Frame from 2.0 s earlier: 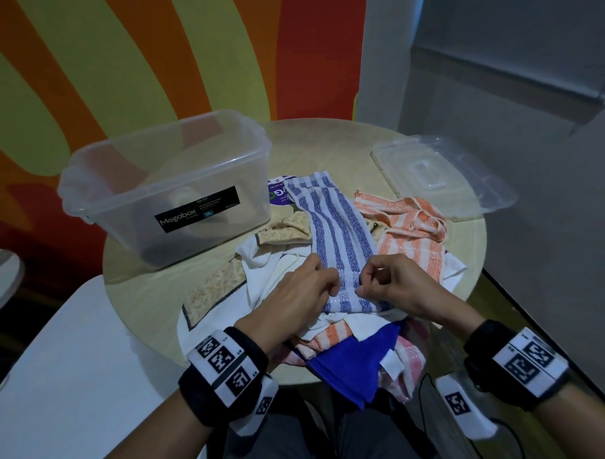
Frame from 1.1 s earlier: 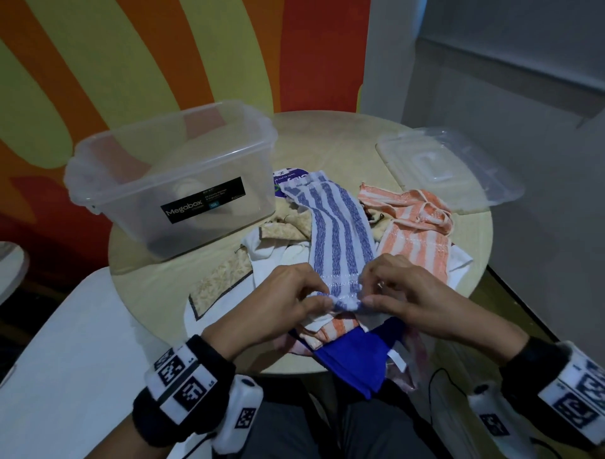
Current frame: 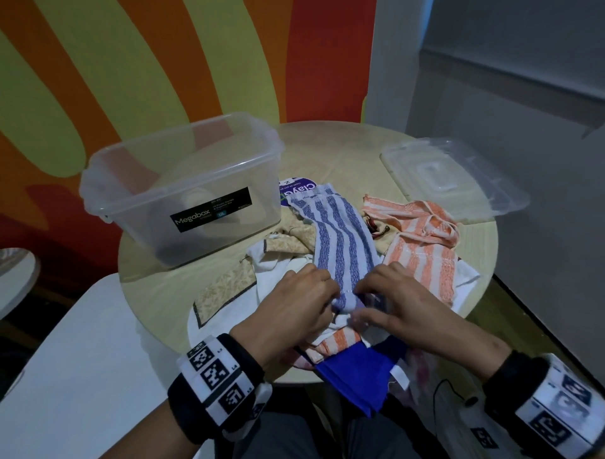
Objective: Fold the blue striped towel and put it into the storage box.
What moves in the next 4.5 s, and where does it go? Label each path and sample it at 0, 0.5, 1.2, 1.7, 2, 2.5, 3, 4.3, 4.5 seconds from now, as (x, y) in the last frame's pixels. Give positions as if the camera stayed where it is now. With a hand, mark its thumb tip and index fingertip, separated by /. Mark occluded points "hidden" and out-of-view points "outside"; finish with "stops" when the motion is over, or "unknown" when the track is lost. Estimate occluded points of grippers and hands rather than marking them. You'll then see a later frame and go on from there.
blue striped towel: (340, 248) (340, 277) (336, 279) (335, 271) (335, 265) (336, 262) (334, 261) (329, 263) (329, 268)
left hand: (332, 300)/(336, 297) (341, 318)/(332, 316) (329, 321)/(303, 338) (337, 341)/(329, 325) (325, 297)/(324, 302) (335, 304)/(333, 296) (334, 285)/(332, 282) (321, 295)/(319, 284) (322, 299)/(308, 298)
right hand: (354, 314)/(358, 300) (370, 315)/(372, 317) (348, 338)/(356, 325) (355, 328)/(363, 331) (349, 323)/(344, 298) (351, 286)/(356, 287) (363, 285)/(356, 286) (360, 301)/(364, 301) (355, 302)/(350, 300)

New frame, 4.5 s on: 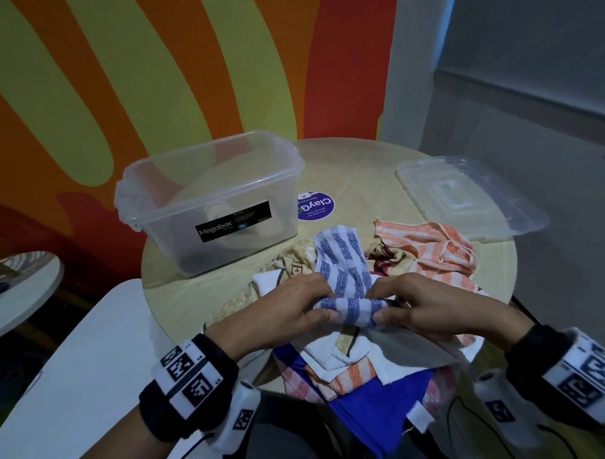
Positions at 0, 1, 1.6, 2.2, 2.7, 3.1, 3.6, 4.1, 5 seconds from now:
blue striped towel: (347, 282) (346, 323) (347, 305) (341, 295) (333, 290) (335, 285) (339, 251) (343, 210) (223, 144)
left hand: (340, 313)/(326, 311) (332, 343)/(322, 341) (338, 325)/(323, 329) (343, 306)/(323, 294) (326, 282)/(322, 278) (327, 294)/(323, 272) (327, 247)/(327, 217) (342, 194)/(342, 178) (185, 155)/(186, 144)
right hand: (372, 317)/(368, 314) (363, 355)/(375, 342) (355, 317)/(374, 329) (357, 315)/(350, 315) (339, 306)/(333, 280) (339, 281)/(343, 290) (337, 249)/(337, 246) (350, 174)/(346, 178) (237, 145)/(249, 145)

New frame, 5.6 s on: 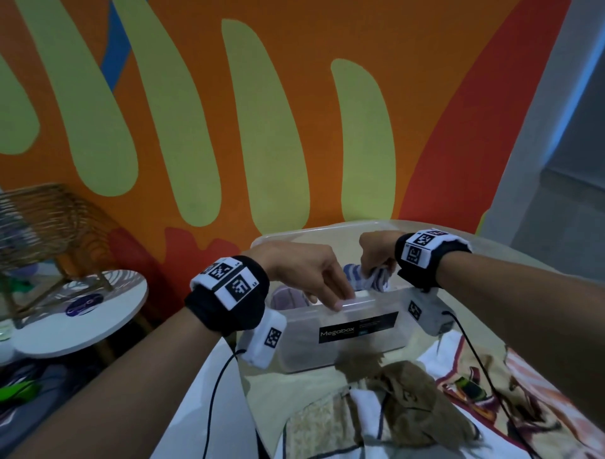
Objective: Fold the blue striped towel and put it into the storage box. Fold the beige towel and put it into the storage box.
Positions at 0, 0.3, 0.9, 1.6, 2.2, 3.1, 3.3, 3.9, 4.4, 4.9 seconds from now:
blue striped towel: (365, 278) (352, 295) hidden hidden hidden hidden hidden hidden hidden hidden
beige printed towel with white border: (376, 413) (376, 413) (376, 413) (422, 399) (501, 344) (499, 362) (498, 359) (487, 316) (464, 323) (466, 318)
left hand: (343, 304)/(355, 292) (334, 275)/(336, 275) (400, 271)/(390, 271) (431, 360)/(425, 349) (501, 315)/(492, 323) (561, 254)/(555, 261) outside/(567, 273) (504, 275)/(480, 280) (495, 233)/(471, 216) (485, 227)/(477, 222)
right hand: (367, 270)/(374, 261) (351, 292)/(370, 286) (399, 284)/(414, 285) (481, 344)/(486, 355) (580, 260)/(556, 275) (584, 328)/(568, 262) (569, 287)/(583, 290) outside (541, 247)/(570, 248) (578, 218)/(588, 243)

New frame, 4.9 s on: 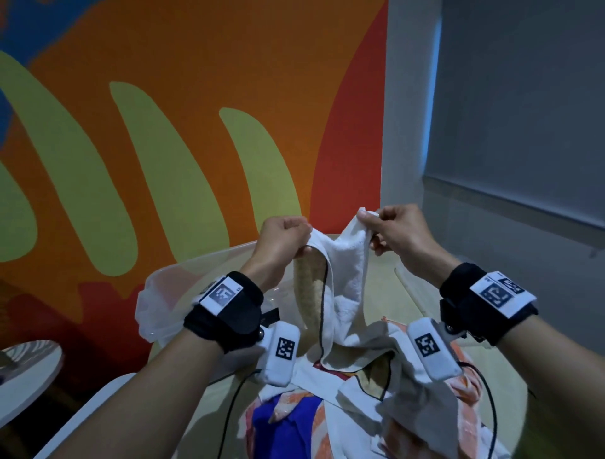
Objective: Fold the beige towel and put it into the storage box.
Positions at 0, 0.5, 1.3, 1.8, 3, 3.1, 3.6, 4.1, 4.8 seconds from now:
beige printed towel with white border: (338, 303) (334, 308) (342, 285) (350, 288) (388, 284) (376, 300) (360, 302) (377, 319) (346, 364)
left hand: (307, 227)/(307, 224) (331, 215)/(337, 229) (288, 175)/(292, 176) (298, 193)/(289, 198) (348, 292)/(345, 302) (332, 265)/(339, 268) (311, 305)/(317, 307) (296, 341)/(298, 331) (301, 348)/(311, 345)
right hand: (359, 210)/(369, 227) (335, 222)/(343, 239) (349, 225)/(356, 217) (360, 195)/(372, 186) (389, 172)/(402, 183) (365, 229)/(360, 215) (378, 217)/(397, 228) (425, 236)/(438, 238) (370, 390)/(376, 386)

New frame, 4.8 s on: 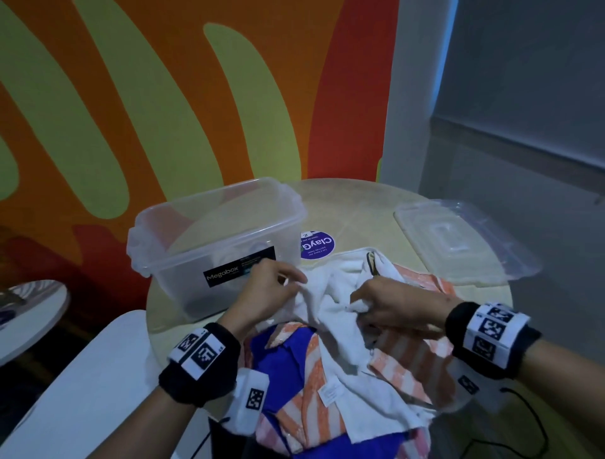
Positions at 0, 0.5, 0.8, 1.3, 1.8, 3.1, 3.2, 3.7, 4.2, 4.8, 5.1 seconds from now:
beige printed towel with white border: (340, 298) (340, 285) (328, 288) (336, 312) (333, 304) (339, 277) (341, 270) (359, 235) (393, 196) (386, 178) (407, 183)
left hand: (296, 284)/(306, 281) (326, 276)/(327, 271) (320, 251)/(326, 270) (313, 269)/(318, 260) (312, 258)/(310, 252) (327, 227)/(325, 217) (330, 261)/(319, 252) (322, 203)/(330, 202) (377, 187)/(384, 197) (302, 93)/(325, 101) (389, 186)/(386, 183)
right hand: (362, 322)/(368, 318) (340, 260)/(360, 272) (328, 269)/(330, 262) (353, 305)/(372, 287) (326, 257)/(327, 258) (323, 240)/(324, 236) (328, 230)/(336, 233) (358, 198)/(352, 201) (392, 94)/(380, 116) (386, 127)/(380, 132) (418, 91)/(408, 100)

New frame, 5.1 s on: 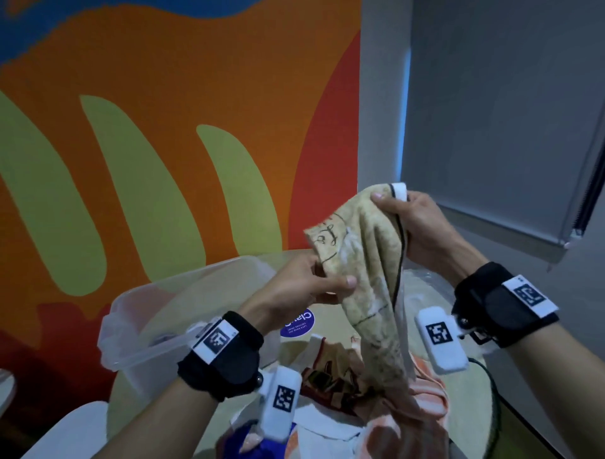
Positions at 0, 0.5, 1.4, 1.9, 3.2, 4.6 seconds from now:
beige printed towel with white border: (371, 274) (350, 318) (354, 356) (346, 357) (328, 401) (315, 399)
left hand: (354, 278)/(353, 274) (313, 236)/(332, 241) (345, 376)/(344, 370) (334, 358)/(335, 350) outside/(286, 445) outside/(275, 458)
right hand: (372, 200)/(366, 204) (375, 230)/(364, 235) (363, 353)/(367, 366) (365, 343)/(358, 340) (361, 448)/(371, 404) outside

